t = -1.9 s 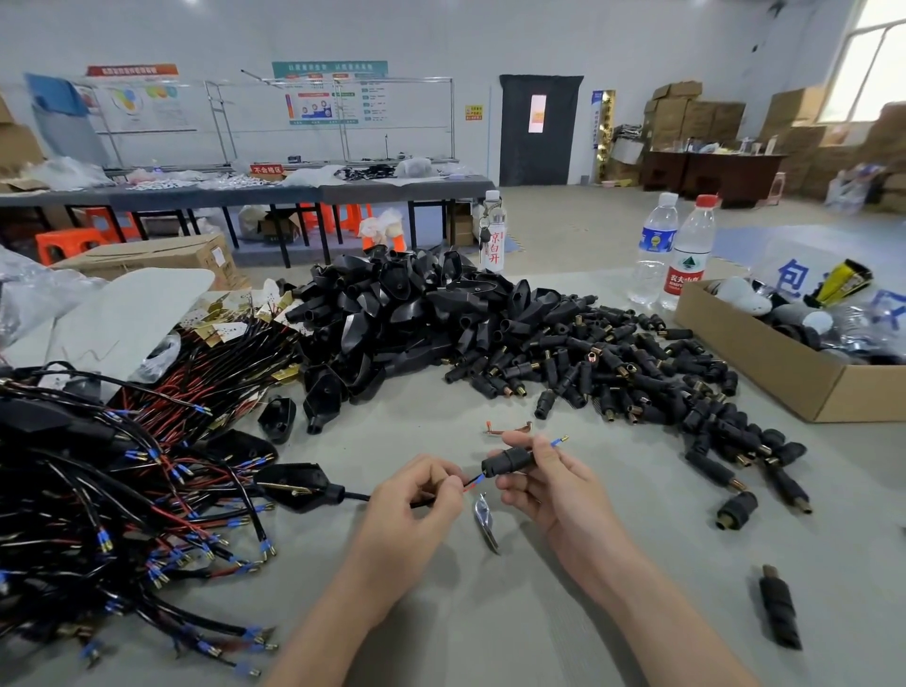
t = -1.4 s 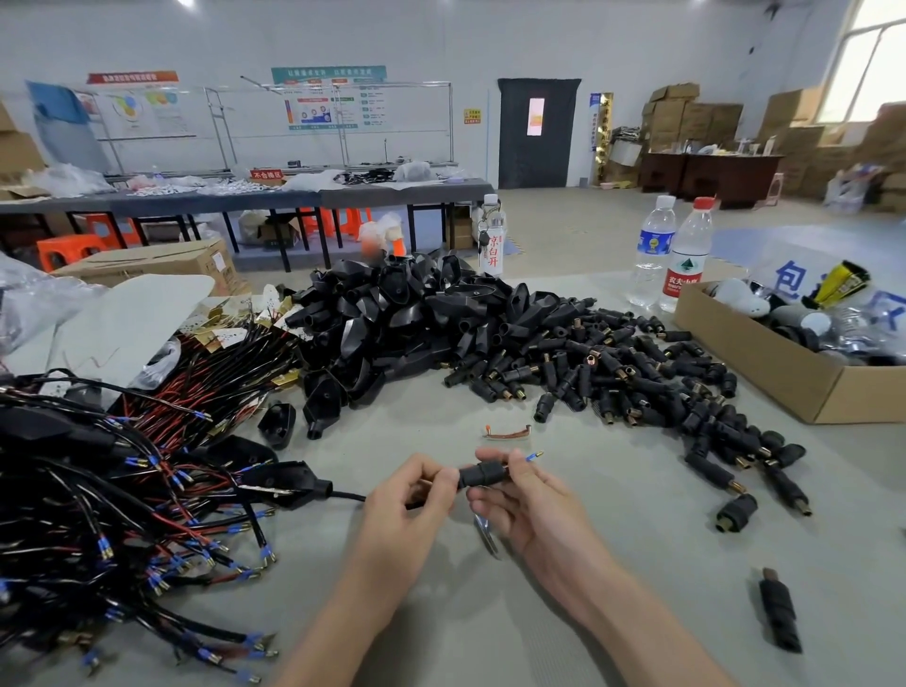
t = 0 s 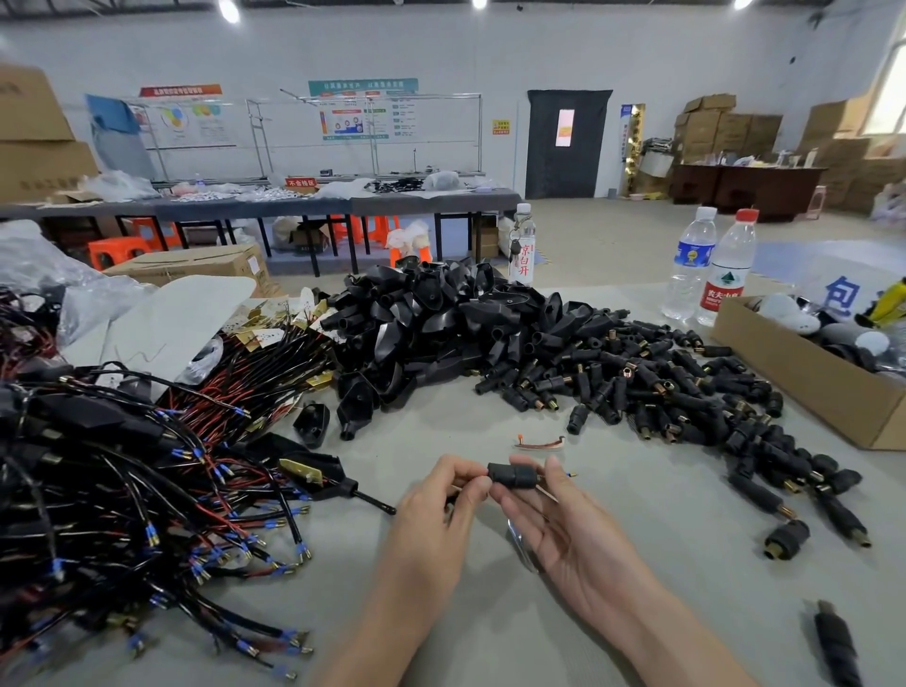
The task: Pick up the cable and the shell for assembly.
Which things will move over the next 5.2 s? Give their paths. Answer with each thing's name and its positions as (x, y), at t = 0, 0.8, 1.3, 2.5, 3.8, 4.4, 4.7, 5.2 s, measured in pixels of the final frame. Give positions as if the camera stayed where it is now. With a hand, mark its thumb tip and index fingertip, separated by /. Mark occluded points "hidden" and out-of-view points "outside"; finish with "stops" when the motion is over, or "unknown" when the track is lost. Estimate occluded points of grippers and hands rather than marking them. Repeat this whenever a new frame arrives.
black cylindrical threaded stem: (514, 476) (508, 499) (503, 493) (517, 478) (542, 471) (511, 482) (524, 474) (508, 483)
black plastic lamp shell: (314, 476) (315, 478) (326, 481) (352, 494) (348, 515) (354, 514) (366, 514) (368, 521)
red and black cable with LED board: (432, 503) (396, 523) (466, 497) (480, 489) (497, 481) (478, 487) (484, 483) (565, 477)
left hand: (486, 480)/(488, 476) (513, 504)/(514, 489) (490, 494)/(491, 486) (486, 493)/(492, 482) (478, 493)/(478, 497) (481, 491)/(486, 493) stops
right hand: (547, 459)/(506, 463) (534, 462)/(492, 462) (564, 451)/(516, 467) (545, 463)/(522, 457) (567, 453)/(539, 463) (532, 479)/(514, 468) (546, 471)/(525, 458) (529, 478)/(509, 463)

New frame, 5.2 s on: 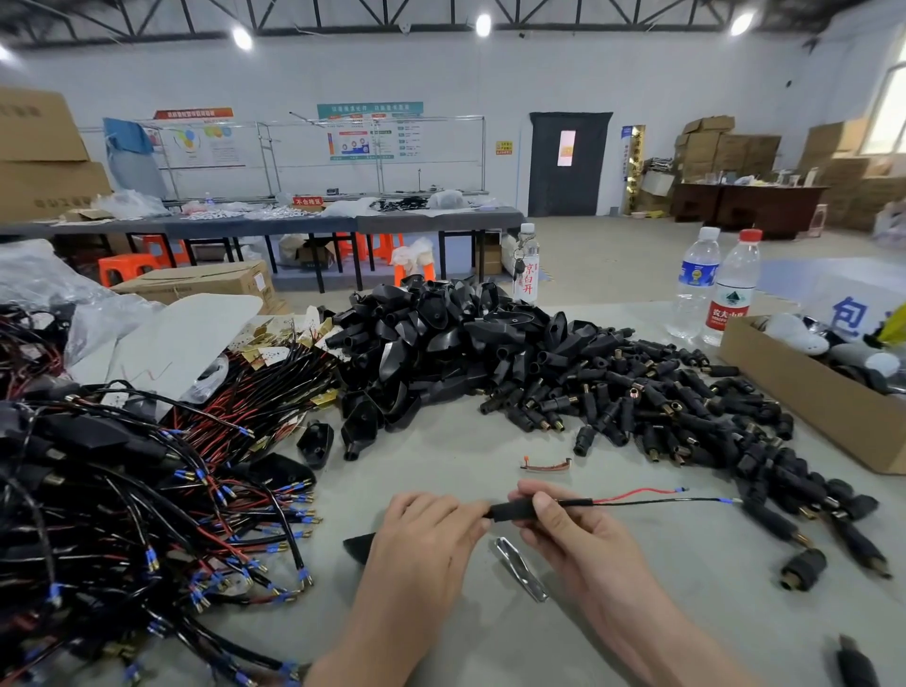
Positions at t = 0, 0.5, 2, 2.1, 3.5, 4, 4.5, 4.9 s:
black cylindrical threaded stem: (515, 509) (520, 513) (497, 516) (495, 516) (511, 507) (524, 499) (522, 504) (520, 506)
black plastic lamp shell: (372, 547) (373, 556) (453, 540) (452, 540) (453, 528) (457, 523) stops
red and black cable with LED board: (573, 503) (576, 498) (585, 483) (586, 477) (598, 491) stops
left hand: (485, 518)/(487, 514) (511, 529)/(505, 516) (491, 529)/(489, 523) (487, 529)/(487, 522) (483, 537)/(471, 507) (483, 532)/(473, 506) (487, 536)/(478, 506) (491, 537)/(482, 508)
right hand: (537, 503)/(516, 487) (552, 490)/(510, 491) (581, 476)/(571, 476) (619, 461)/(610, 463) (513, 526)/(508, 494) (524, 506)/(512, 495) (536, 496)/(511, 490) (530, 519)/(522, 483)

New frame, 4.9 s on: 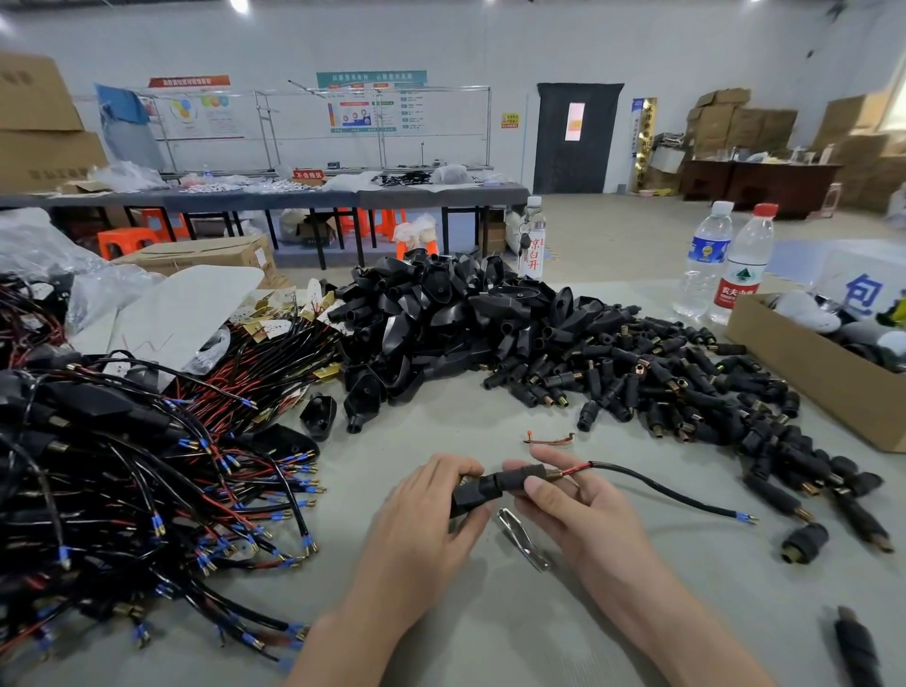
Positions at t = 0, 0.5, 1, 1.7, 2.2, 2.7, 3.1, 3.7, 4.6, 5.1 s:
black cylindrical threaded stem: (522, 477) (520, 484) (526, 480) (513, 488) (512, 490) (512, 493) (503, 486) (524, 480) (534, 481) (542, 483)
black plastic lamp shell: (464, 497) (464, 498) (466, 500) (462, 506) (461, 508) (462, 506) (459, 497) (467, 489) (480, 501) (491, 499)
red and black cable with LED board: (603, 465) (603, 466) (605, 460) (603, 463) (602, 466) (599, 467) (597, 463) (619, 460) (621, 455) (624, 453)
left hand: (493, 507)/(485, 480) (491, 510)/(483, 489) (496, 510)/(490, 489) (498, 509)/(492, 488) (496, 511)/(494, 485) (496, 513)/(494, 477) (486, 503)/(487, 475) (494, 498)/(484, 460) (480, 497)/(490, 476) (473, 497)/(477, 494)
right hand: (532, 490)/(525, 456) (535, 488)/(522, 458) (534, 494)/(533, 445) (523, 504)/(521, 462) (521, 506)/(519, 465) (520, 499)/(513, 466) (539, 473)/(529, 468) (565, 470)/(553, 462) (566, 468)/(550, 461) (557, 465)/(534, 461)

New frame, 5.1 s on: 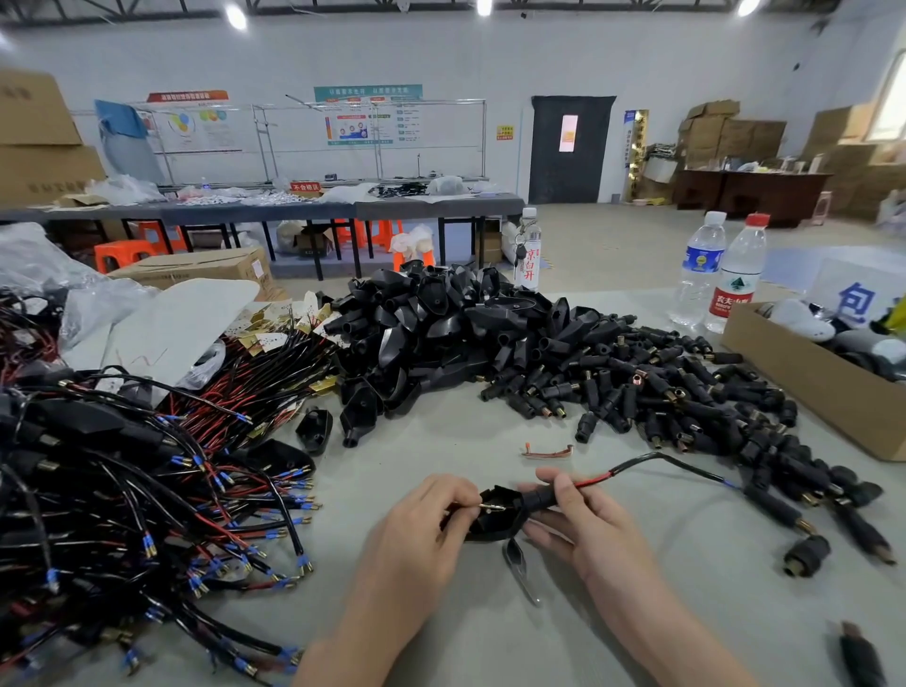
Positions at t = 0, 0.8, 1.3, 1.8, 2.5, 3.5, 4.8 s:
black cylindrical threaded stem: (541, 497) (560, 500) (548, 493) (483, 479) outside hidden hidden
black plastic lamp shell: (490, 514) (499, 524) (495, 506) (412, 469) outside hidden hidden
red and black cable with LED board: (623, 466) (638, 464) (641, 474) (595, 490) (57, 386) hidden hidden
left hand: (471, 513)/(476, 510) (497, 532)/(504, 515) (480, 522)/(486, 509) (478, 485)/(503, 484) outside (268, 371)/(266, 364) (295, 330)/(315, 331)
right hand: (556, 479)/(532, 475) (572, 478)/(560, 460) (587, 475)/(574, 463) (531, 476)/(514, 459) (228, 543)/(209, 501) (403, 444)/(392, 432) (422, 447)/(410, 432)

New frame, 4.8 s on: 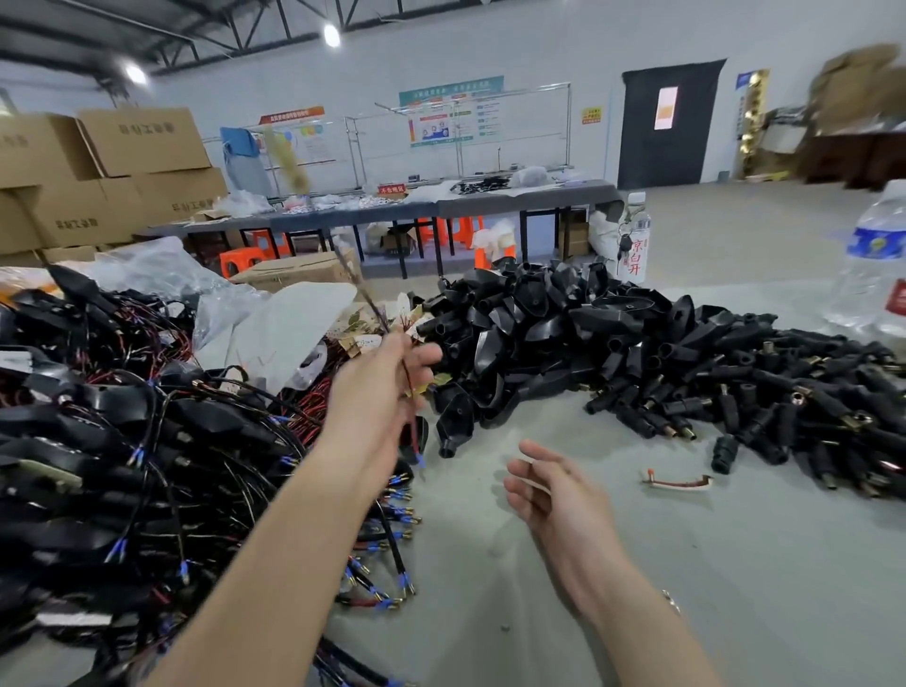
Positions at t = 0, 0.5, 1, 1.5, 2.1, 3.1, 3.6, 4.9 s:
red and black cable with LED board: (379, 319) (378, 407) (363, 411) (359, 410) (371, 403) (493, 460) (483, 463) (507, 526)
black plastic lamp shell: (454, 424) (454, 424) (454, 424) (460, 414) (520, 411) (633, 511) (626, 505) (601, 530)
left hand: (397, 339)/(418, 340) (420, 425)/(436, 422) (411, 421)/(425, 415) (445, 438)/(459, 430) (474, 435)/(486, 423) (597, 513)/(591, 505) (605, 526)/(598, 515) (619, 559)/(624, 542)
right hand: (527, 469)/(514, 451) (482, 481)/(473, 469) (479, 498)/(460, 487) (469, 418)/(471, 430) (534, 416)/(537, 418) (681, 536)/(663, 504) (677, 546)/(662, 504) (705, 543)/(682, 526)

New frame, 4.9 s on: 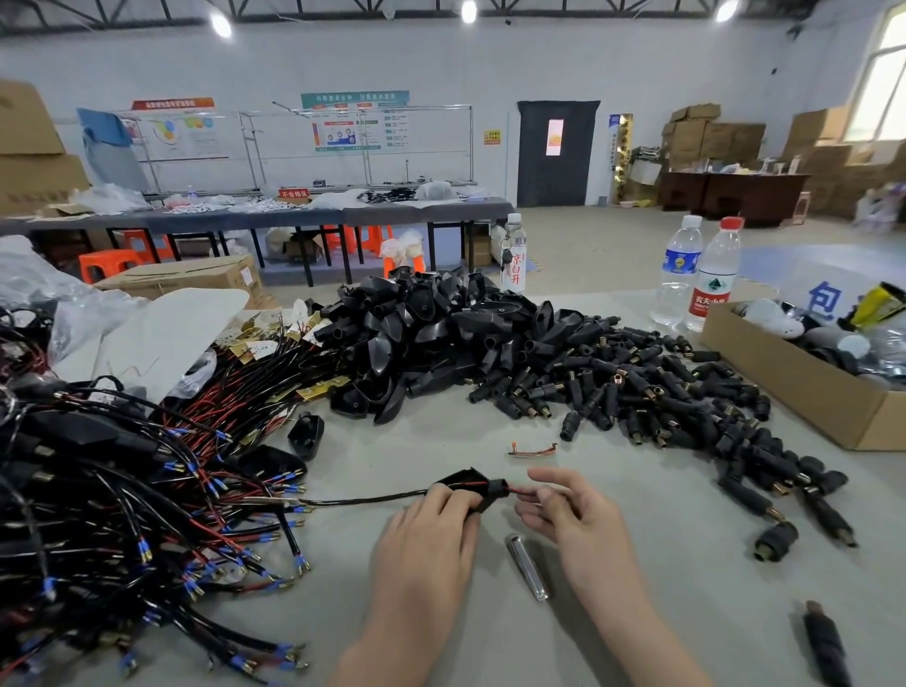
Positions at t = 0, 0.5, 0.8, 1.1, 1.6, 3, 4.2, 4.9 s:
red and black cable with LED board: (389, 497) (485, 483) (505, 480) (518, 486) (532, 488) (608, 529) (609, 545) (612, 552)
black plastic lamp shell: (467, 490) (440, 484) (435, 485) (428, 487) (421, 487) (474, 502) (444, 513) (446, 517)
left hand: (479, 511)/(485, 497) (448, 501)/(455, 489) (444, 500)/(451, 497) (436, 502)/(447, 496) (424, 518)/(446, 489) (389, 479)/(407, 470) (425, 483)/(428, 484) (426, 490)/(439, 479)
right hand: (544, 490)/(526, 478) (580, 499)/(557, 482) (618, 502)/(593, 476) (635, 498)/(620, 472) (654, 500)/(638, 472) (514, 511)/(505, 496) (485, 525)/(467, 507) (489, 517)/(475, 496)

